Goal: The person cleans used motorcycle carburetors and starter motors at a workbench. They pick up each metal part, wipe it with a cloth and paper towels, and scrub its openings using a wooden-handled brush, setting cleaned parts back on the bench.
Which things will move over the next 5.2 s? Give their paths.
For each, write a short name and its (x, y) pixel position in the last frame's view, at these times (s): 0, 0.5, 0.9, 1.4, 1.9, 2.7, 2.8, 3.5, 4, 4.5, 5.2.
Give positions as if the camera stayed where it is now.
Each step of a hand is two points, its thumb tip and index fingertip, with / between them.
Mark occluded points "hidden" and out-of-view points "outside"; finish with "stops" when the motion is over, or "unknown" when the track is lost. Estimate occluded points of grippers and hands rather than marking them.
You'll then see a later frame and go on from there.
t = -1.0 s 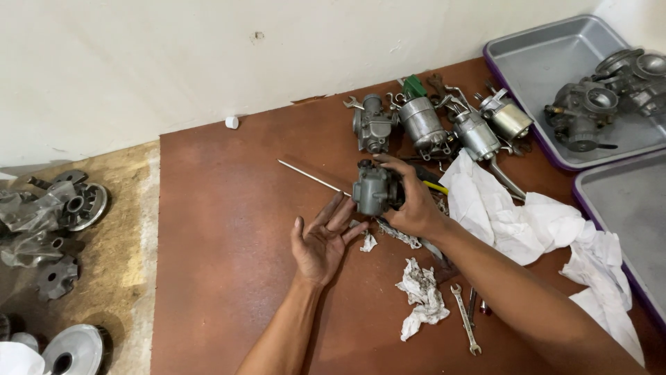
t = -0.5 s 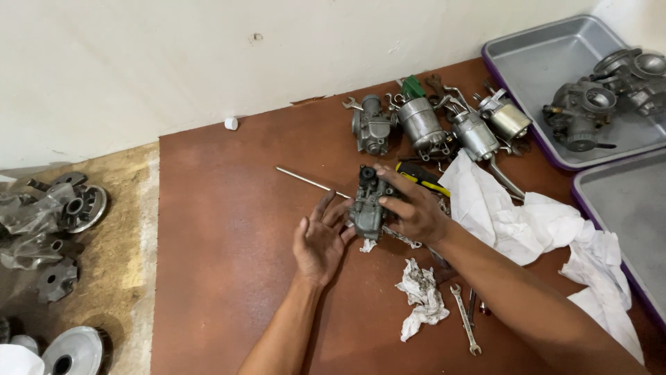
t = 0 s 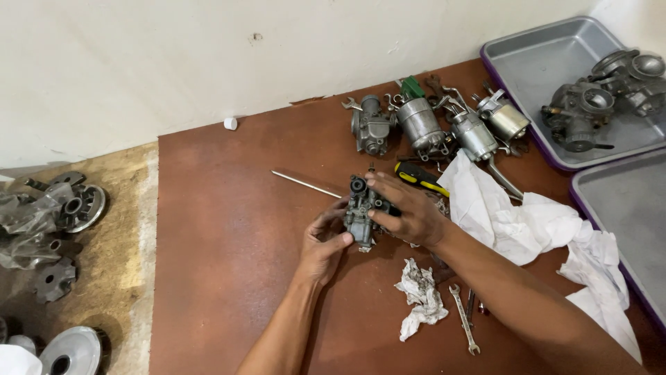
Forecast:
left hand: (352, 236)/(346, 212) (352, 237)/(347, 204) (354, 240)/(346, 204) (355, 241)/(346, 204) (358, 245)/(346, 221) (359, 245)/(344, 232) (358, 245)/(343, 233) (360, 241)/(345, 205) (358, 239)/(345, 203) (361, 244)/(345, 210) (359, 248)/(343, 220)
right hand: (372, 214)/(372, 209) (372, 214)/(375, 208) (377, 209)/(382, 200) (372, 213)/(382, 182) (382, 205)/(375, 180) (383, 204)/(374, 180) (381, 206)/(374, 181) (389, 207)/(376, 178) (386, 207)/(375, 178) (381, 206)/(383, 190) (377, 207)/(384, 197)

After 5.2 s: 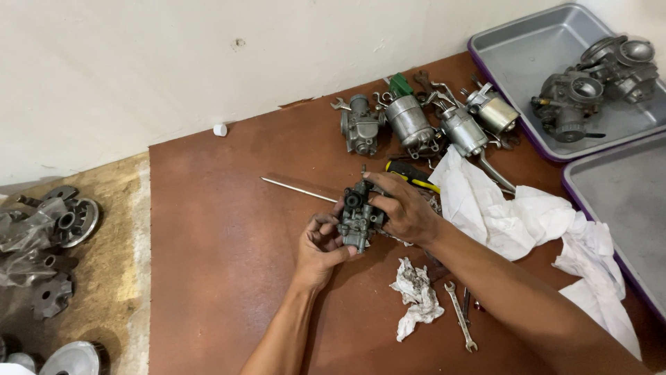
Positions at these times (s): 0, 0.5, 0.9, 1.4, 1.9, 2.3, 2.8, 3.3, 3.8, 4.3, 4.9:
dark grey metal carburetor: (359, 216) (358, 215) (354, 214) (354, 211) (352, 210) (352, 209) (352, 209) (352, 208) (355, 211) (355, 213) (360, 229)
left hand: (353, 250)/(336, 222) (352, 248)/(335, 221) (349, 244)/(334, 216) (351, 242)/(333, 216) (350, 241)/(330, 215) (351, 239)/(331, 216) (353, 240)/(330, 218) (352, 239)/(331, 218) (355, 241)/(332, 215) (360, 244)/(333, 221) (378, 261)/(329, 231)
right hand: (370, 207)/(375, 198) (369, 209)/(374, 195) (375, 212)/(367, 192) (382, 212)/(368, 189) (380, 215)/(362, 186) (376, 220)/(361, 188) (380, 218)/(361, 187) (379, 220)/(362, 187) (377, 219)/(364, 188) (383, 217)/(364, 190) (384, 222)/(362, 203)

